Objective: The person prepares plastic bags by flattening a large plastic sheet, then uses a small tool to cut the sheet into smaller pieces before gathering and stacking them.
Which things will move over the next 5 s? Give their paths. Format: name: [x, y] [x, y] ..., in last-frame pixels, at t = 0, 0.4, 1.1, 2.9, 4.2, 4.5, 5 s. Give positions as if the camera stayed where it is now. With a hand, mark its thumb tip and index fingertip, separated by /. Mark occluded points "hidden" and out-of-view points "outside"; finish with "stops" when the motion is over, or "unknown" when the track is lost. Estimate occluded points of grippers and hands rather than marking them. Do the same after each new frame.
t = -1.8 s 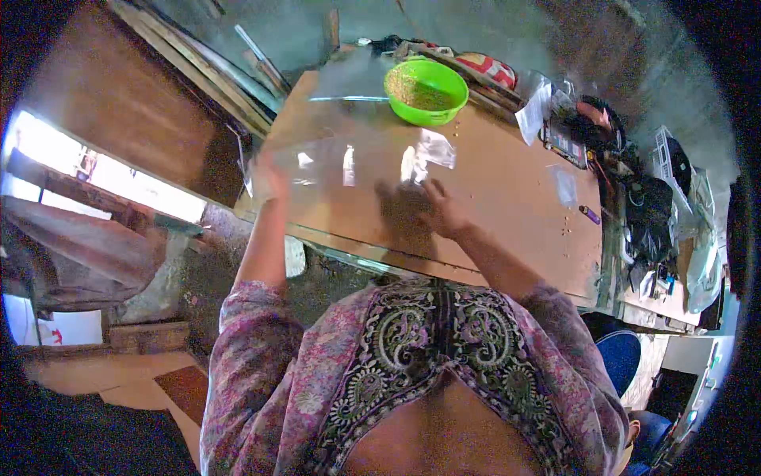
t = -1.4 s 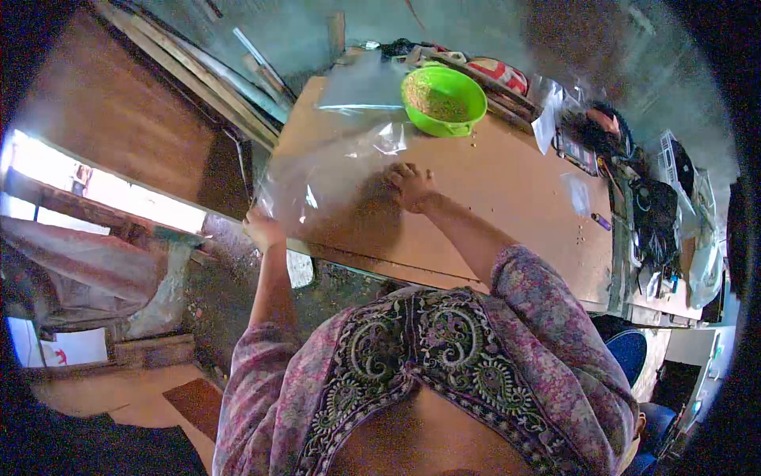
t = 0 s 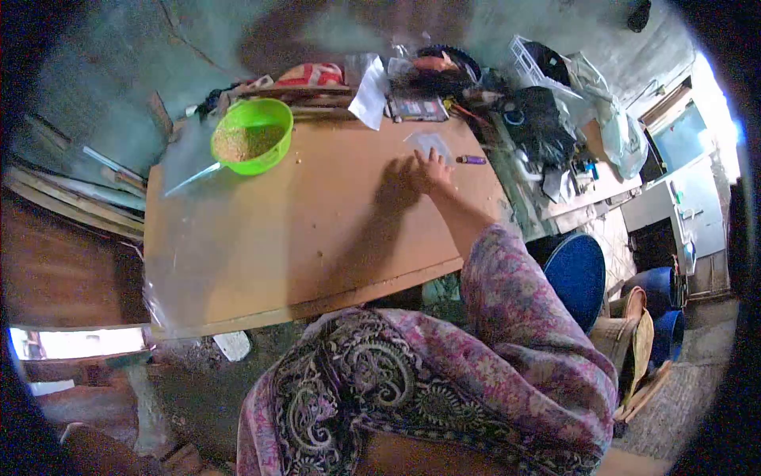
folded bundle of plastic bags: [370, 95] [368, 94] [373, 91] [314, 220] [331, 135] stops
long clear plastic bag: hidden hidden hidden [456, 97] [368, 208] [349, 213] [355, 182]
right hand: [410, 164]/[415, 147] [375, 134]/[380, 117] [378, 115]/[379, 107] [506, 100]/[506, 101] [397, 125]/[397, 141] [414, 128]/[410, 141] [377, 170]/[379, 174]

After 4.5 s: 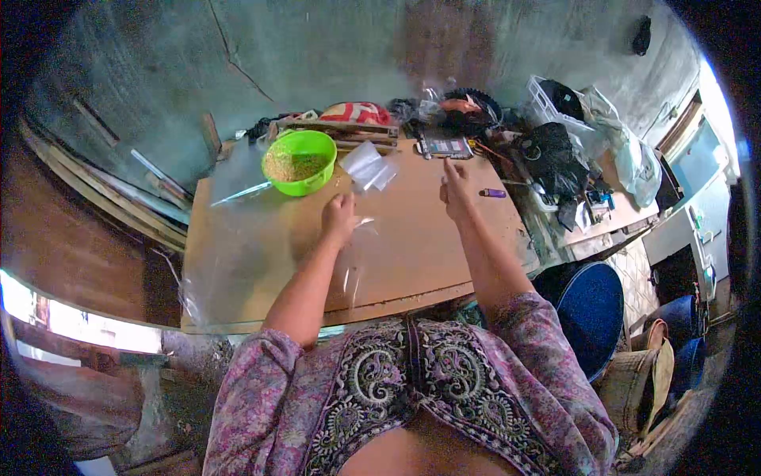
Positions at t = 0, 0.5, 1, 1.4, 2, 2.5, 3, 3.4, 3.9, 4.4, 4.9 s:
long clear plastic bag: [383, 232] [389, 206] [406, 237] [389, 239] [366, 255] [379, 248] [393, 240] [397, 246] stops
left hand: [350, 192]/[351, 201] [387, 215]/[389, 223] [369, 223]/[370, 225] [340, 195]/[341, 199] [321, 240]/[304, 221] [369, 261]/[360, 236] [363, 258]/[351, 233] stops
right hand: [440, 160]/[437, 171] [409, 195]/[410, 198] [458, 199]/[457, 204] [446, 229]/[446, 229] [410, 273]/[412, 278] [393, 253]/[395, 231] [420, 230]/[423, 208] [456, 190]/[457, 180] [467, 173]/[473, 167] [477, 174]/[482, 172] [481, 152]/[480, 156]

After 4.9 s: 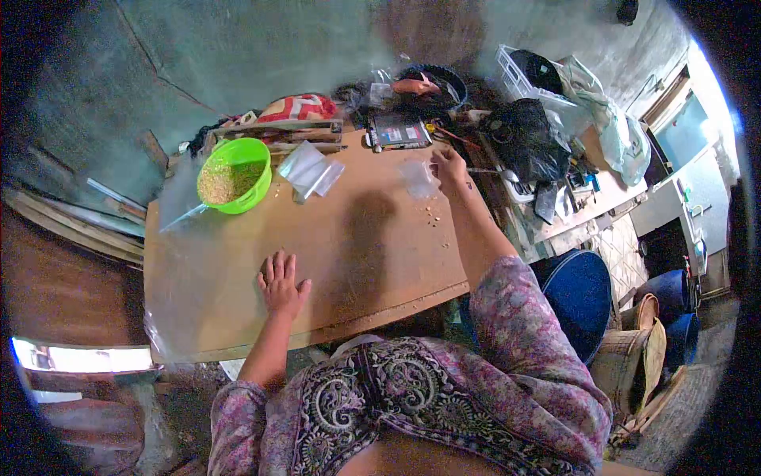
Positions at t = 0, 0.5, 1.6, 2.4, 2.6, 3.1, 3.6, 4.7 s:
small clear plastic pouch: [419, 176] [414, 164] [420, 243] [413, 246] [421, 245] [415, 230] [360, 240] [385, 268]
small clear plastic pouch: hidden hidden [339, 214] [366, 171] [377, 174] stops
left hand: [306, 278]/[292, 254] [305, 279]/[288, 254] [328, 216]/[329, 209] [379, 177]/[371, 159] [386, 189]/[392, 171] [404, 184]/[391, 178] [349, 224]/[352, 232] [380, 257]/[383, 238]
right hand: [436, 142]/[436, 147] [422, 155]/[418, 144] [431, 231]/[427, 228] [416, 235]/[420, 237] [425, 234]/[430, 235] [417, 220]/[425, 223] [374, 234]/[383, 235] [401, 280]/[405, 259]

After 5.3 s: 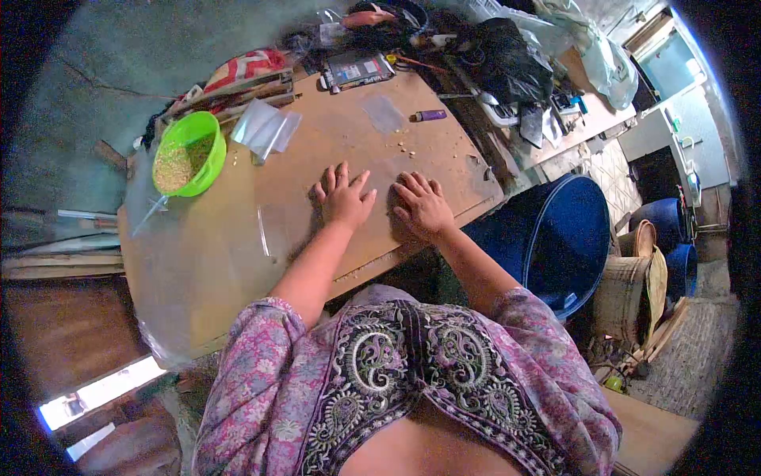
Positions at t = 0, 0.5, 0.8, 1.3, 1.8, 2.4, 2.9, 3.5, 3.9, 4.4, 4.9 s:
small razor blade: [473, 159] [473, 159] [473, 159] [473, 159] [486, 172] [462, 166] [384, 180] stops
right hand: [399, 205]/[398, 181] [400, 205]/[400, 180] [400, 206]/[401, 180] [482, 178]/[491, 172] [484, 176]/[493, 176] [463, 171]/[466, 170] [390, 180]/[391, 176] stops

